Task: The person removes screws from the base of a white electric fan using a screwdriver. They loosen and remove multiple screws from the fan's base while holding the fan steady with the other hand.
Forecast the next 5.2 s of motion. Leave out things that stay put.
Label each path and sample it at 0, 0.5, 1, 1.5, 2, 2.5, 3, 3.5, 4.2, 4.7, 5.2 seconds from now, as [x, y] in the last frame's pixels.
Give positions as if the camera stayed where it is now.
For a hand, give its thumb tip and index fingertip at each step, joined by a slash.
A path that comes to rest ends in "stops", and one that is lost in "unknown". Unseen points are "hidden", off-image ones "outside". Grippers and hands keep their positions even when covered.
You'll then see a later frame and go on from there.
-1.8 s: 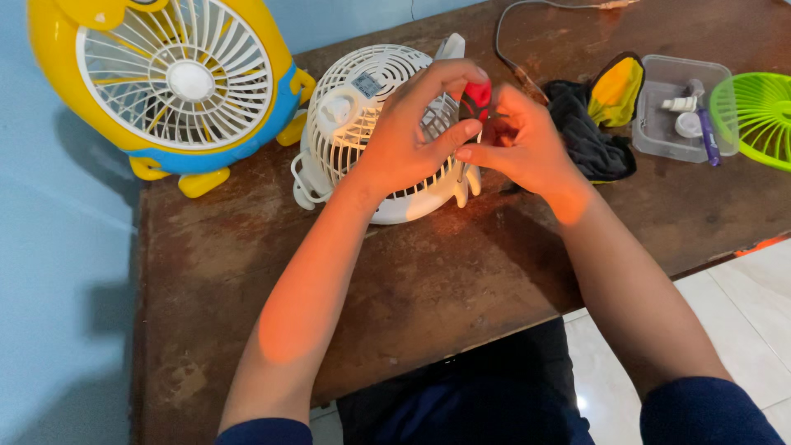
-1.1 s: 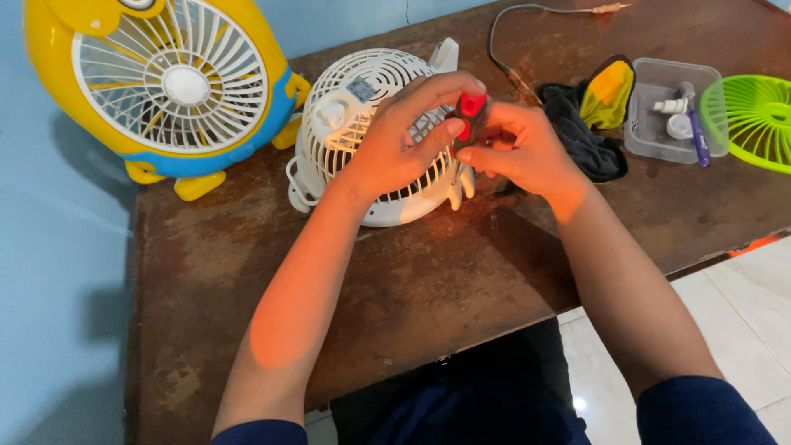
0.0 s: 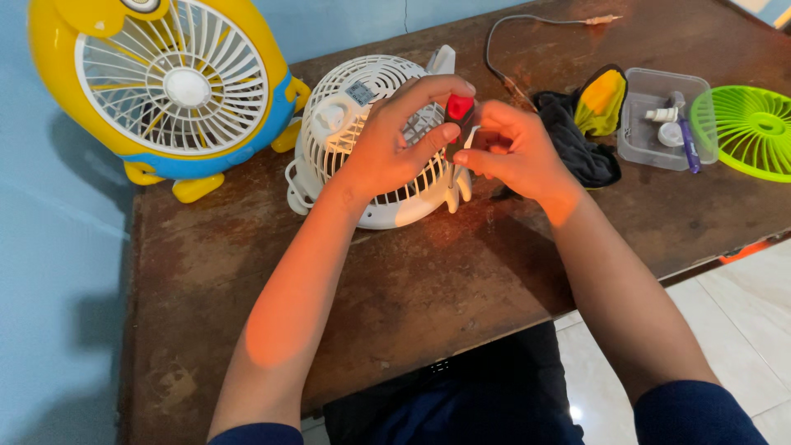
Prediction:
red and black screwdriver: [459, 124] [468, 124] [469, 128] [474, 125] [465, 123] [463, 125] [469, 121] [470, 128] [459, 134] [455, 131] [458, 142]
left hand: [452, 134]/[457, 93] [460, 131]/[472, 90] [475, 141]/[474, 93] [477, 129]/[487, 88] [464, 118]/[469, 93] [461, 126]/[467, 96] [473, 137]/[469, 89] [450, 124]/[469, 92] [455, 129]/[445, 79] [456, 169]/[457, 120] [466, 174]/[450, 160]
right hand: [459, 162]/[458, 132] [456, 165]/[450, 119] [444, 159]/[451, 111] [446, 156]/[455, 130] [452, 161]/[454, 132] [459, 161]/[452, 136] [446, 152]/[459, 109] [456, 163]/[460, 132] [490, 143]/[475, 97] [443, 138]/[468, 114] [461, 137]/[444, 124]

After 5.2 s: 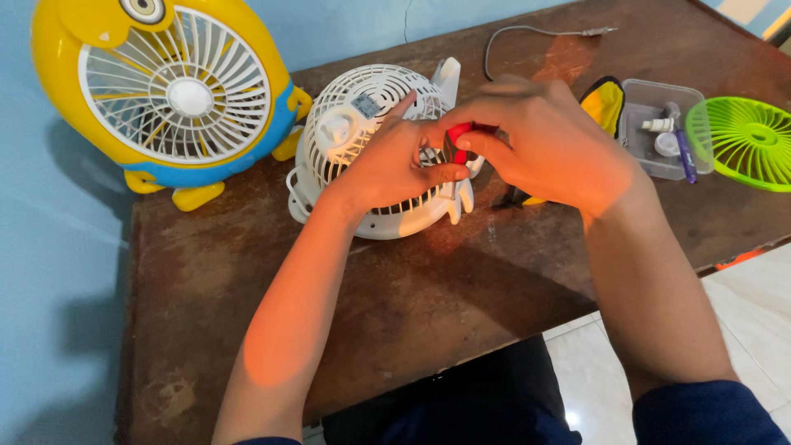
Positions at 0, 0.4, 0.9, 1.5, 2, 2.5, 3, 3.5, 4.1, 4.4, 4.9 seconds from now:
red and black screwdriver: [459, 148] [471, 123] [463, 136] [459, 139] [455, 141] [452, 132] [446, 134] [456, 133] [455, 134] [454, 132] [458, 138]
left hand: [466, 179]/[450, 165] [466, 174]/[462, 115] [461, 175]/[456, 152] [445, 155]/[461, 108] [447, 128]/[461, 108] [458, 151]/[456, 110] [452, 144]/[446, 108] [446, 142]/[456, 103] [447, 136]/[460, 101] [463, 147]/[463, 104] [466, 152]/[469, 108]
right hand: [462, 143]/[445, 130] [454, 132]/[488, 122] [449, 137]/[437, 111] [451, 140]/[452, 129] [437, 178]/[443, 144] [449, 165]/[448, 149] [445, 170]/[447, 155] [446, 167]/[441, 145] [458, 166]/[446, 146] [444, 168]/[459, 151] [445, 172]/[446, 141]

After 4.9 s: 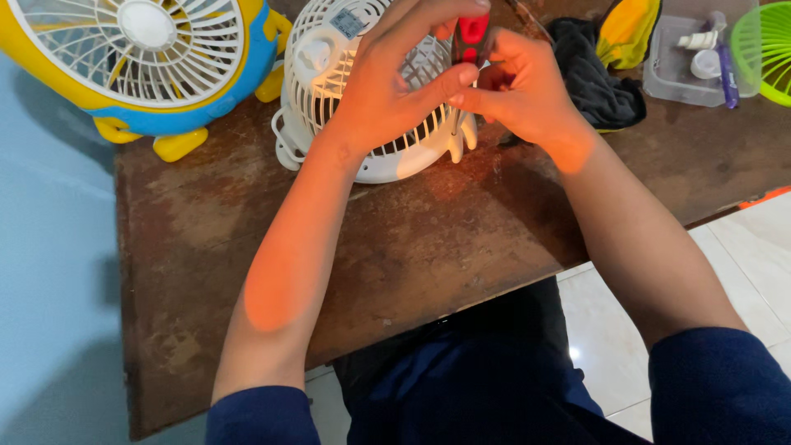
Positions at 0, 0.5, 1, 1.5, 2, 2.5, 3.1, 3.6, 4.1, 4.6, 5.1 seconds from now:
left hand: [479, 67]/[484, 2] [473, 64]/[481, 3] [475, 64]/outside [470, 51]/outside [469, 60]/outside [472, 52]/outside [468, 48]/outside [465, 50]/outside [462, 51]/outside [473, 56]/outside [463, 56]/outside
right hand: [452, 99]/[454, 60] [458, 99]/[458, 40] [453, 98]/[468, 67] [457, 93]/[449, 65] [462, 95]/[453, 62] [461, 101]/[453, 78] [461, 98]/[459, 62] [469, 98]/[465, 64] [462, 100]/[461, 64] stops

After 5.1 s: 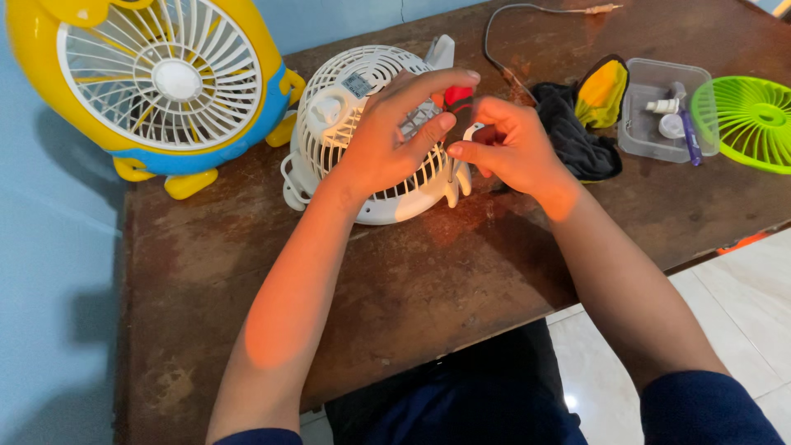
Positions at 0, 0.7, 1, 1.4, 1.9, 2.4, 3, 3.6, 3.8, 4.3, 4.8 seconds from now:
red and black screwdriver: [457, 115] [489, 103] [565, 109] [630, 129] [626, 133] [602, 132] [577, 144] [372, 204] [347, 204] [344, 199] [339, 205]
clear plastic container: [666, 110] [666, 110] [666, 110] [725, 110] [678, 111] [669, 118] [677, 119] stops
small screw: hidden hidden hidden hidden hidden hidden [632, 107] [430, 147] [419, 162] [419, 156] [419, 163]
left hand: [453, 124]/[466, 79] [455, 96]/[474, 67] [547, 145]/[548, 90] [618, 144]/[632, 111] [624, 145]/[637, 120] [611, 139]/[611, 126] [579, 157]/[594, 126] [374, 217]/[371, 191] [346, 219]/[348, 194] [343, 211]/[350, 187] [330, 232]/[342, 192]
right hand: [454, 152]/[455, 130] [473, 136]/[474, 113] [544, 157]/[547, 133] [689, 130]/[695, 107] [686, 150]/[676, 129] [657, 144]/[654, 149] [642, 115]/[644, 105] [448, 145]/[443, 135] [433, 157]/[431, 147] [433, 155]/[429, 147] [433, 162]/[427, 153]

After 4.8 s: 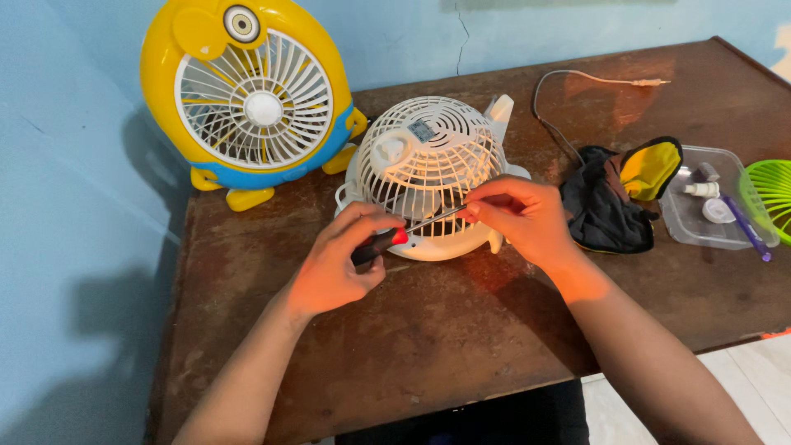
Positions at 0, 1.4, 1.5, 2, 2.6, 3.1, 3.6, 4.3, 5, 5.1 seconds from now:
red and black screwdriver: [391, 239] [347, 199] [352, 193] [415, 155] [428, 153] [437, 158] [456, 161] [454, 173] stops
white electric fan: [428, 176] [433, 173] [433, 174] [438, 158] stops
small screw: [465, 208] [411, 244] [415, 241] [449, 221] [454, 215] [453, 220] hidden hidden hidden hidden
left hand: [378, 262]/[397, 227] [361, 212]/[348, 172] [368, 207]/[356, 169] [434, 173]/[423, 131] [442, 170]/[436, 137] [451, 179]/[443, 142] [465, 190]/[460, 125] [458, 199]/[451, 137] [450, 203]/[442, 156] [451, 205]/[434, 153]
right hand: [477, 209]/[472, 200] [438, 236]/[430, 230] [439, 238]/[432, 230] [476, 209]/[470, 200] [474, 211]/[471, 202] [474, 213]/[471, 202] [462, 208]/[456, 204] [455, 215]/[451, 213] [455, 210]/[459, 212] [454, 211]/[463, 213]

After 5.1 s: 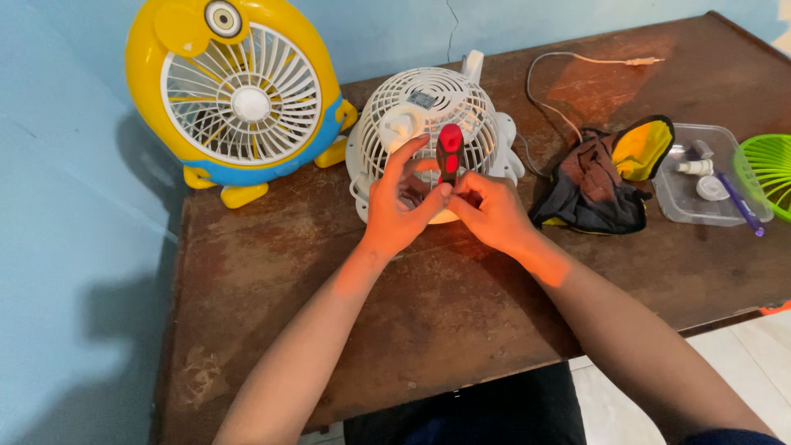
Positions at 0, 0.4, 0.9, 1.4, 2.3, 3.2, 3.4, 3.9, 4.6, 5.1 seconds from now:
left hand: [444, 191]/[424, 140] [436, 185]/[432, 150] [436, 183]/[433, 149] [442, 188]/[445, 158] [448, 189]/[446, 171] [456, 191]/[446, 164] [448, 188]/[451, 161] [441, 186]/[441, 163] [449, 187]/[452, 157] [443, 184]/[445, 161]

